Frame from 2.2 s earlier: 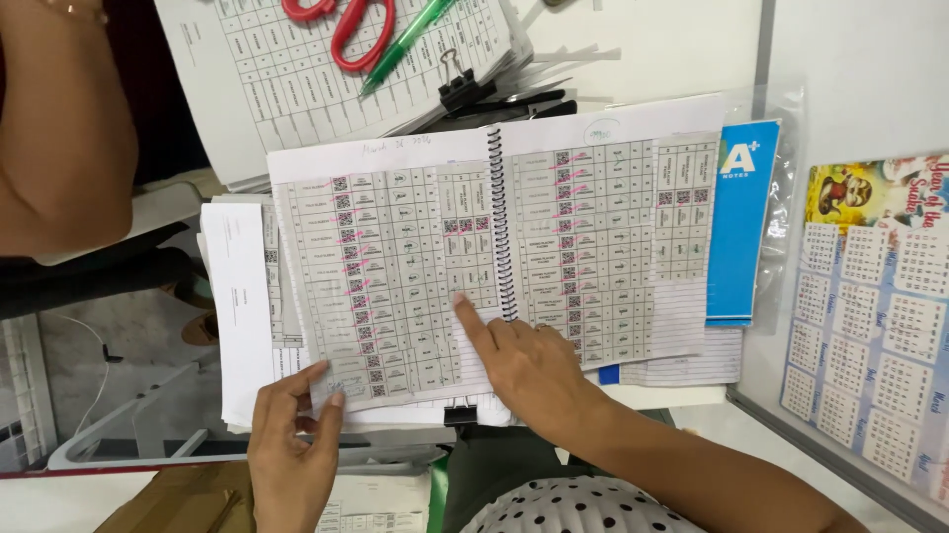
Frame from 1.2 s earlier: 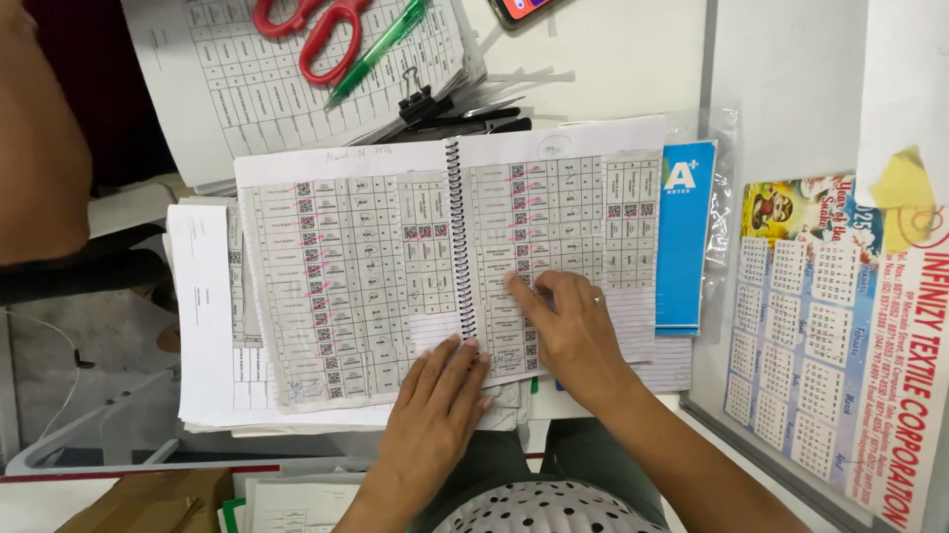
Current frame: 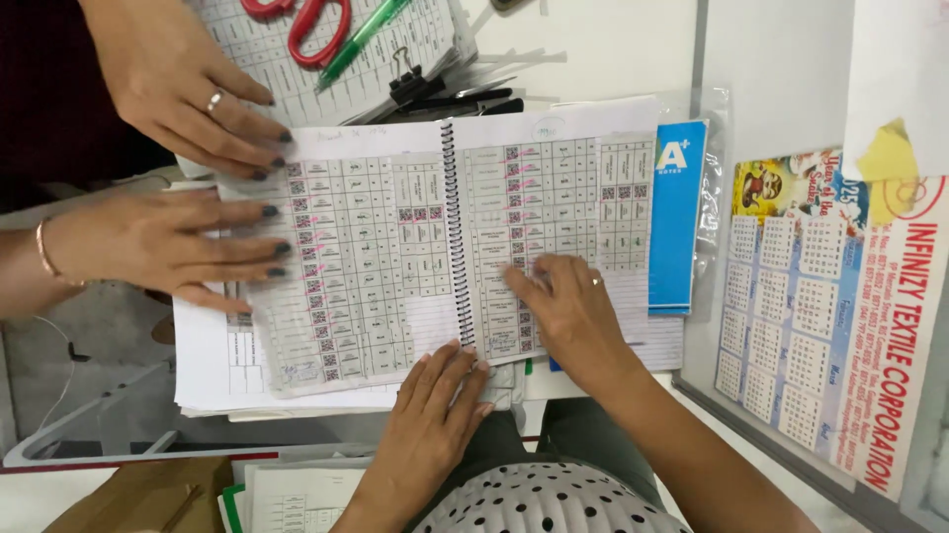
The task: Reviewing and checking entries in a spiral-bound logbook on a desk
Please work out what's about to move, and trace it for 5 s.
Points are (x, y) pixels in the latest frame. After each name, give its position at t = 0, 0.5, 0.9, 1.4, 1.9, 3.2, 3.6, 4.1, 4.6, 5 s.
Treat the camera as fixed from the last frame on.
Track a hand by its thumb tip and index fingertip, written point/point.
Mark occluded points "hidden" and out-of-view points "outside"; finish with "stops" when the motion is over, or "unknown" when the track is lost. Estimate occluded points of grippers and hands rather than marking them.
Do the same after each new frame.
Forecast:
left hand: (491, 404)/(485, 365) (501, 417)/(493, 381) (488, 450)/(485, 415) (367, 455)/(363, 439) (343, 474)/(344, 453) (380, 453)/(373, 426) (371, 444)/(368, 416) (346, 421)/(326, 400) (371, 421)/(353, 395) (376, 421)/(360, 397)
right hand: (551, 293)/(510, 271) (537, 368)/(508, 343) (550, 401)/(510, 384) unknown

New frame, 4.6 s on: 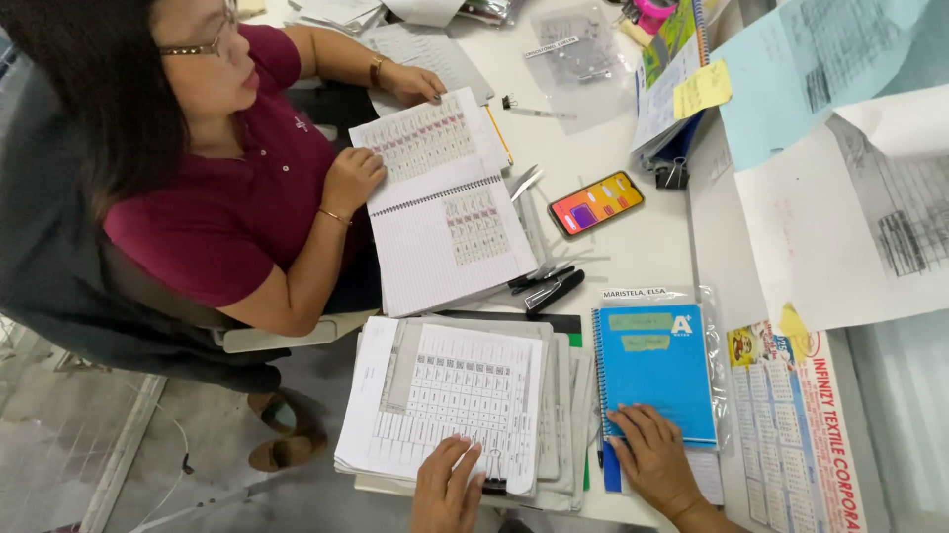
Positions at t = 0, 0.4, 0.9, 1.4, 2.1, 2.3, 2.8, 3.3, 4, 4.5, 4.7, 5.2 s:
left hand: (482, 474)/(477, 448) (487, 474)/(483, 447) (491, 479)/(491, 455) (493, 487)/(497, 463) (512, 504)/(516, 481) (513, 505)/(517, 482) (514, 511)/(520, 488) (517, 515)/(522, 490) stops

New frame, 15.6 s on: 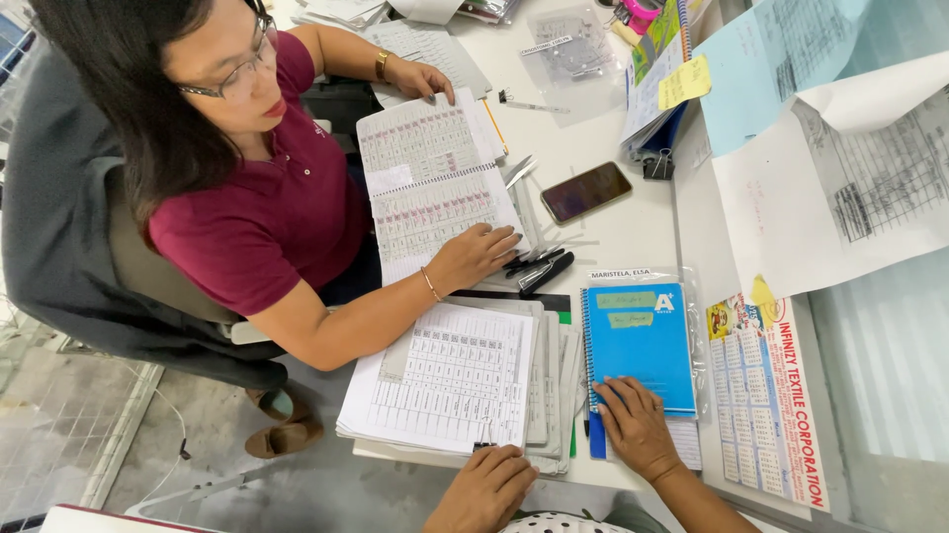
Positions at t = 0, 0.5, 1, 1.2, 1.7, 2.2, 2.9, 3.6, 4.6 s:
left hand: (529, 487)/(538, 470) (533, 486)/(540, 470) (510, 467)/(517, 450) (512, 460)/(509, 442) (512, 454)/(512, 443) (518, 455)/(515, 446) (519, 459)/(511, 456) stops
right hand: (603, 410)/(597, 385) (603, 410)/(597, 384) (600, 413)/(598, 387) (601, 403)/(598, 390) (567, 386)/(562, 368) (561, 408)/(553, 391) (532, 365)/(520, 351) (533, 387)/(519, 369) (531, 390)/(518, 367)

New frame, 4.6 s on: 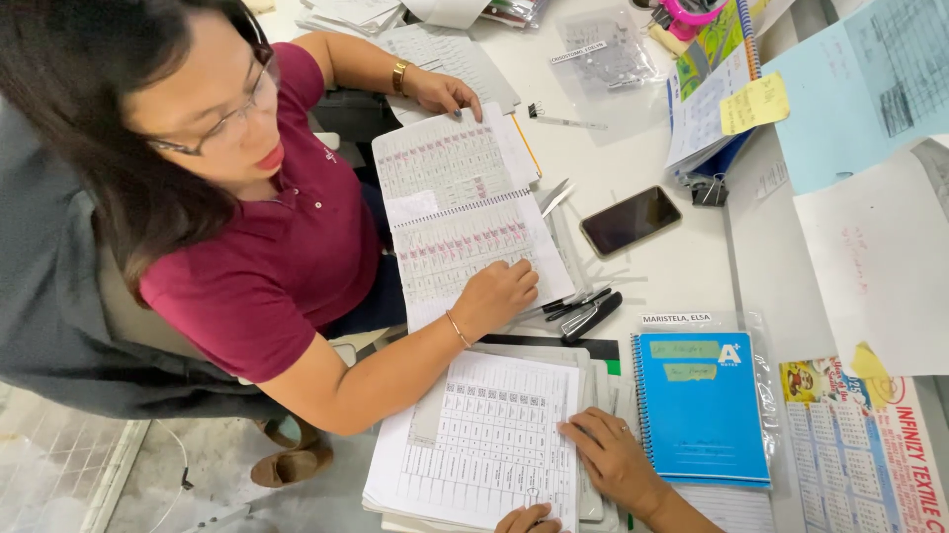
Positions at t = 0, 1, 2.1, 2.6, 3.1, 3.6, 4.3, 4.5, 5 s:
left hand: (567, 527)/(560, 526) outside/(571, 532) outside outside outside outside outside stops

